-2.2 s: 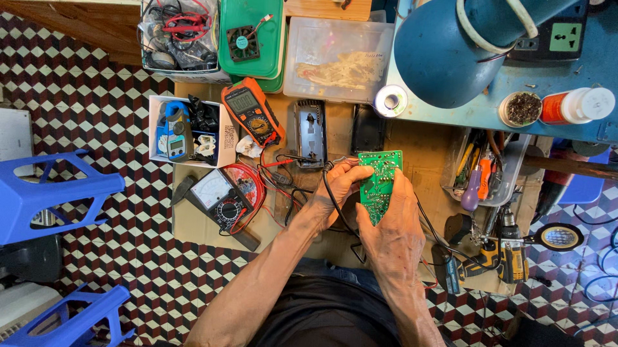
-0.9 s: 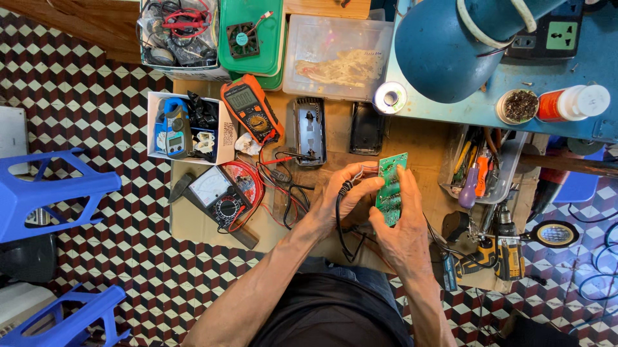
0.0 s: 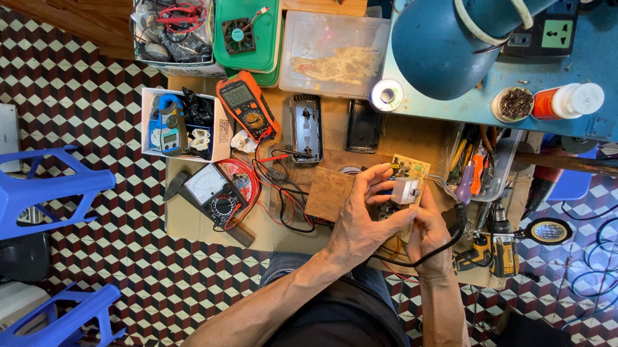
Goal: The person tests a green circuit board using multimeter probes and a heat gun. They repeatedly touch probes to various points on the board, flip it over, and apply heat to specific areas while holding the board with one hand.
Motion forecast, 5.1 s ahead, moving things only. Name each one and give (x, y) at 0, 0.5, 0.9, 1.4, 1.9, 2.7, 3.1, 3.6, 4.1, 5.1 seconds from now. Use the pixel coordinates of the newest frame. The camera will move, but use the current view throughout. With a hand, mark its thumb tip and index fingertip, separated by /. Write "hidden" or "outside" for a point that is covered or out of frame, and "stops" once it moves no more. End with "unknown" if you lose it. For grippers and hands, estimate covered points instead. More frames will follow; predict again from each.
green circuit board: (408, 193) (412, 194) (414, 193) (418, 204) (388, 207) (363, 199) (360, 203) (363, 204) (367, 205) (361, 208)
left hand: (411, 214)/(387, 167) (416, 221)/(391, 171) (410, 218)/(390, 174) (404, 226)/(401, 198) (363, 198)/(378, 189) (343, 179)/(356, 179) (340, 182)/(352, 183) (340, 182)/(355, 183) (343, 185)/(357, 183) (356, 188)/(357, 175)
right hand: (414, 207)/(406, 179) (423, 210)/(417, 176) (424, 214)/(421, 179) (418, 235)/(421, 203) (378, 231)/(390, 190) (343, 219)/(373, 185) (342, 222)/(371, 190) (344, 222)/(373, 192) (347, 225)/(374, 193) (340, 227)/(378, 193)

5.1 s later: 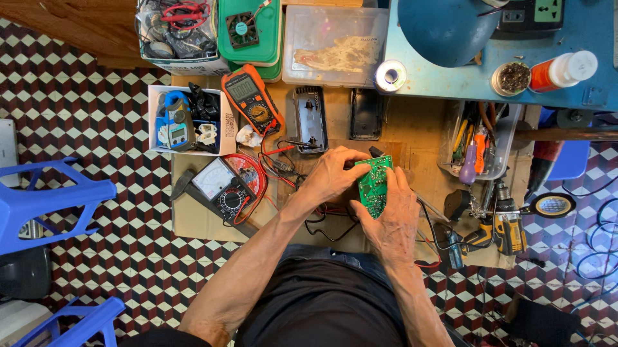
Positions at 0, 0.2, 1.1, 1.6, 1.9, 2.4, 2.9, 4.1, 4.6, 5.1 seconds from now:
green circuit board: (375, 186) (376, 188) (353, 159) stops
red multimeter probe: (280, 150) (280, 150) (280, 150) (280, 150) (280, 150) (280, 150) (280, 150) (261, 197) (251, 193) (225, 210)
black multimeter probe: (300, 145) (300, 145) (300, 145) (300, 145) (300, 145) (300, 145) (300, 145) (300, 145) (283, 154) (265, 165)
left hand: (368, 168)/(367, 157) (366, 167)/(367, 162) (341, 145)/(340, 130) (226, 224)/(227, 219) (250, 202)/(250, 199) (269, 194)/(262, 178) (260, 202)/(259, 184) (250, 204)/(246, 199) (203, 237)/(210, 235) (191, 201)/(224, 208)
right hand: (355, 207)/(391, 170) (359, 210)/(401, 177) (407, 259)/(439, 240) (349, 235)/(355, 235) (333, 240)/(322, 211) (308, 258)/(305, 240) (285, 264)/(287, 248) (275, 236)/(284, 225) (253, 204)/(248, 211) (207, 246)/(207, 233)

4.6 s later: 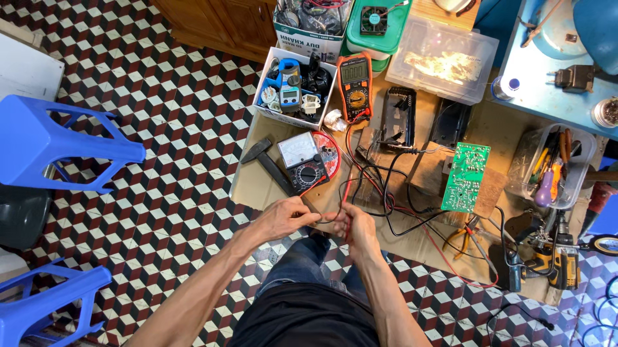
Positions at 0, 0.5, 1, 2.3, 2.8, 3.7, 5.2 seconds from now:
red multimeter probe: (346, 193) (356, 196) hidden (485, 180) (454, 167) (453, 161) (451, 160)
black multimeter probe: (382, 148) (368, 160) (351, 175) (416, 167) (417, 164) (419, 163) (422, 161)
left hand: (316, 220)/(314, 221) (323, 182)/(343, 197) (352, 184)/(370, 191) (438, 175)/(430, 167) (450, 162)/(442, 155) (449, 153)/(444, 148) (452, 153)/(447, 149)
right hand: (347, 204)/(337, 209) (332, 228)/(330, 216) (383, 228)/(357, 232) (508, 188)/(498, 176) (479, 160)/(471, 156) (470, 156)/(468, 151) (469, 158)/(468, 151)

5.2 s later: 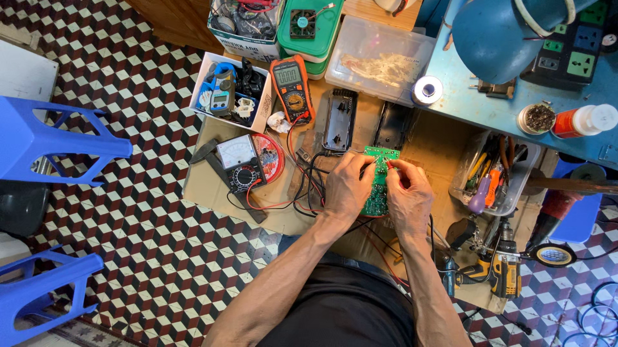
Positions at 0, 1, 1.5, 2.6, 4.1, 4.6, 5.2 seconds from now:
green circuit board: (378, 181) (378, 181) (378, 181) (378, 181) (378, 181) (359, 168) (369, 174)
red multimeter probe: (392, 169) (391, 165) (390, 164) (379, 150) (374, 164) (311, 211) (311, 211)
black multimeter probe: (365, 169) (367, 162) (368, 162) (360, 149) (308, 142) hidden hidden
left hand: (373, 165)/(370, 161) (376, 164)/(375, 156) (375, 164)/(375, 156) (367, 151)/(366, 143) (313, 147)/(313, 141) (323, 142)/(324, 136) (348, 138)/(355, 149)
right hand: (392, 170)/(393, 163) (390, 167)/(391, 160) (391, 166)/(391, 158) (379, 154)/(378, 146) (371, 174)/(373, 161) (343, 186)/(370, 169) (344, 183)/(388, 152)

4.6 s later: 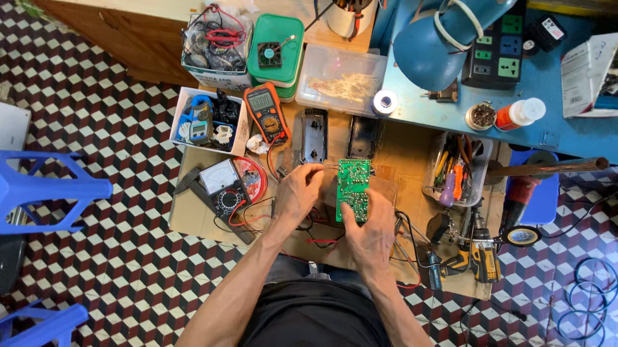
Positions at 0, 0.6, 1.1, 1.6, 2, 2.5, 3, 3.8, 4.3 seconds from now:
green circuit board: (353, 190) (356, 191) (368, 194) (379, 193) (375, 193) (373, 193) (365, 190) (342, 187) (341, 187)
left hand: (319, 172)/(319, 166) (341, 165)/(349, 174) (359, 195)/(364, 190) (371, 194)/(371, 188) (371, 194)/(372, 188) (369, 192)/(366, 187) (352, 183)/(353, 184) (329, 176)/(321, 186) (327, 178)/(327, 184)
right hand: (343, 210)/(366, 192) (344, 207)/(380, 175) (351, 221)/(382, 184) (355, 219)/(383, 186) (356, 224)/(382, 186) (358, 224)/(379, 188) (358, 218)/(379, 175) (347, 211)/(351, 167) (347, 211)/(352, 167)

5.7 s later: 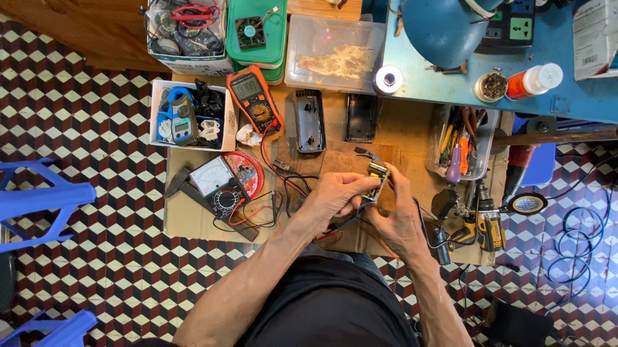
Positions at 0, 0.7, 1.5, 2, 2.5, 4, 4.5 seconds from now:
green circuit board: (376, 183) (334, 176) (335, 175) hidden hidden (343, 172) (338, 178)
orange soldering gun: hidden outside outside outside outside (533, 151) (486, 149)
left hand: (370, 179)/(370, 192) (319, 166)/(317, 173) (309, 159)/(319, 158) unknown
right hand: (365, 208)/(385, 166) (347, 201)/(350, 157) (474, 224)/(488, 215) outside outside (487, 151)/(489, 151) (456, 165)/(458, 138)

